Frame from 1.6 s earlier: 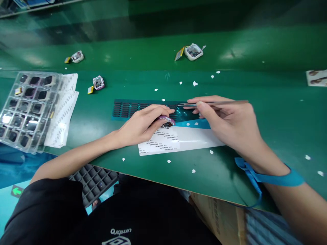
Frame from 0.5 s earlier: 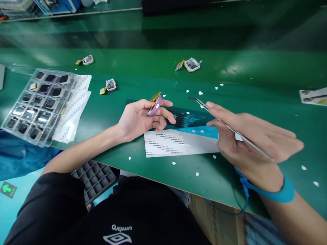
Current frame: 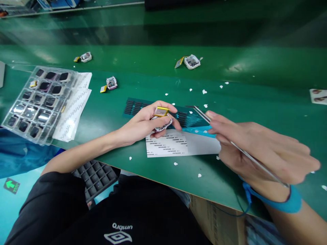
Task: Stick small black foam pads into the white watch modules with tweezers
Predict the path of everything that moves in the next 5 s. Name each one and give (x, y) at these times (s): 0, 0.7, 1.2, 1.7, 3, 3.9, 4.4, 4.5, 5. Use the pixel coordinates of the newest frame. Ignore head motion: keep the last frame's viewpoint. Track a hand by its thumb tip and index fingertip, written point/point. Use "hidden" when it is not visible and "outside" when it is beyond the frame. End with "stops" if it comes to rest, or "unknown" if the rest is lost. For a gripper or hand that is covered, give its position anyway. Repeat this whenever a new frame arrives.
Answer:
metal tweezers: (238, 146) (209, 158) (203, 155) (200, 157) (213, 151) (212, 155) (246, 163) (247, 152) (212, 147)
purple watch module with battery: (162, 122) (161, 108) (162, 115) (161, 118) (165, 110) (140, 77) (129, 62) stops
white watch module with battery: (192, 62) (192, 62) (192, 62) (192, 62) (192, 62) (192, 62) (181, 66) (200, 85) (188, 128)
left hand: (178, 120)/(175, 113) (167, 110)/(171, 110) (172, 113)/(158, 112) (173, 117)/(158, 116) (173, 119)/(169, 105) (145, 57)/(136, 57) (175, 74)/(170, 68) (187, 89)/(182, 84) (192, 131)/(190, 122)
right hand: (217, 131)/(213, 120) (204, 150)/(190, 140) (200, 150)/(183, 138) (195, 151)/(179, 141) (195, 142)/(184, 129) (194, 140)/(196, 129) (215, 135)/(200, 134) (222, 132)/(206, 129) (194, 132)/(194, 129)

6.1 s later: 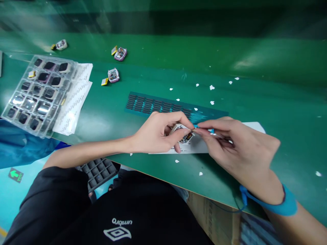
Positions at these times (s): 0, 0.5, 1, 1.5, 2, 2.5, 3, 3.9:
metal tweezers: (221, 137) (220, 147) (213, 144) (204, 143) (197, 153) (221, 145) (217, 130) (238, 124)
white watch module with battery: (182, 134) (185, 133) (185, 134) (185, 134) (183, 136) (188, 140) (186, 139) (185, 143)
left hand: (192, 133)/(191, 134) (202, 134)/(195, 130) (197, 134)/(194, 131) (191, 137)/(185, 124) (186, 141)/(185, 131) (194, 141)/(186, 135) (193, 144)/(190, 134) (176, 142)/(179, 145)
right hand: (197, 127)/(197, 129) (203, 129)/(193, 125) (210, 128)/(197, 119) (208, 132)/(194, 126) (206, 140)/(182, 135) (201, 137)/(189, 138) (189, 135)/(191, 137) (229, 114)/(215, 142)

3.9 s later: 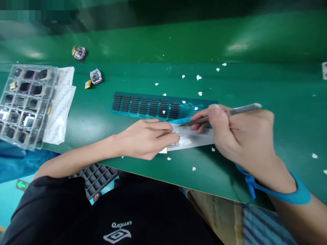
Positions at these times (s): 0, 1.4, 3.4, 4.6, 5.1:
metal tweezers: (221, 115) (246, 105) hidden (220, 109) (228, 127)
white watch module with battery: (171, 141) (173, 130) (175, 129) hidden (156, 96)
left hand: (165, 140)/(169, 142) (178, 133)/(185, 127) (170, 129)/(183, 120) (181, 145)/(181, 148) (148, 94)/(160, 100)
right hand: (210, 106)/(201, 136) (258, 93)/(215, 107) unknown

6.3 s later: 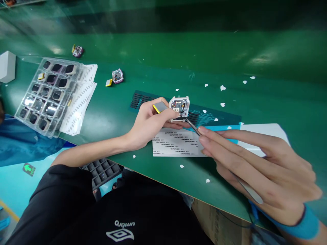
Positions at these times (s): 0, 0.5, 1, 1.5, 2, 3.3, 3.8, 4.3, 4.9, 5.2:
metal tweezers: (224, 161) (223, 163) (218, 159) (219, 153) (222, 164) (224, 165) (212, 163) (220, 156) (219, 163) (215, 160)
white watch module with battery: (179, 109) (181, 111) (186, 108) (190, 106) (140, 47) stops
purple watch module with battery: (118, 76) (118, 76) (118, 76) (118, 76) hidden (192, 136) (188, 139) (186, 135) (186, 140) (184, 137)
left hand: (180, 110)/(169, 115) (182, 113)/(171, 118) (187, 112)/(178, 114) (190, 113)/(179, 110) (152, 68)/(146, 41) (205, 136)/(210, 132) (191, 140)/(207, 135) (196, 134)/(200, 134) (196, 140)/(196, 141) (190, 133)/(190, 132)
right hand: (213, 146)/(205, 135) (212, 151)/(203, 137) (207, 147)/(200, 133) (205, 140)/(204, 128) (209, 145)/(201, 136) (202, 139)/(205, 135) (199, 140)/(198, 141) (206, 134)/(204, 138) (221, 132)/(212, 126) (213, 134)/(204, 120)

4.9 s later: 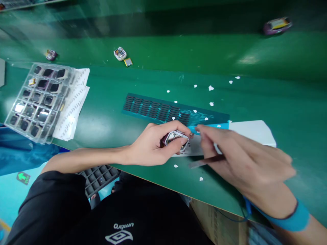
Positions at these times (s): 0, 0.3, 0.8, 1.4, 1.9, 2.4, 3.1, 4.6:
metal tweezers: (208, 161) (205, 158) (194, 164) (200, 155) (202, 138) (211, 141) (235, 125) (236, 128)
purple watch module with battery: (177, 140) (175, 138) (175, 139) (177, 145) (179, 147) (187, 156) hidden (180, 141)
left hand: (187, 140)/(186, 141) (181, 133)/(180, 132) (183, 141)/(182, 133) (179, 144)/(180, 140) (181, 148)/(182, 143) (191, 159)/(190, 153) (176, 142)/(181, 144) (186, 152)/(199, 133)
right hand: (209, 130)/(201, 125) (202, 133)/(192, 120) (194, 141)/(185, 128) (185, 143)/(183, 146) (185, 140)/(189, 148) (191, 136)/(196, 145) (206, 123)/(206, 140) (209, 126)/(200, 137)

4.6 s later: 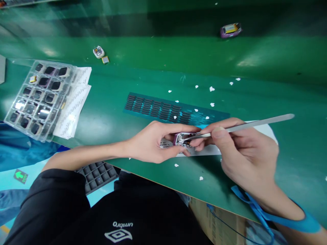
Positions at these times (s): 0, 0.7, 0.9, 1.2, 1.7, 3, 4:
metal tweezers: (238, 127) (231, 126) (231, 125) (232, 126) (258, 137) (243, 129) (208, 160)
purple watch module with battery: (182, 140) (183, 141) (183, 140) (183, 139) (186, 140) (187, 132) (169, 112)
left hand: (187, 151)/(200, 133) (186, 150)/(198, 131) (186, 150)/(199, 132) (182, 146)/(199, 133) (179, 139)/(198, 130) (187, 127)/(193, 127) (176, 112)/(157, 115)
right hand: (211, 125)/(202, 136) (206, 124)/(198, 135) (207, 124)/(200, 134) (205, 125)/(199, 134) (225, 128)/(212, 129) (219, 121)/(223, 108) (197, 146)/(181, 137)

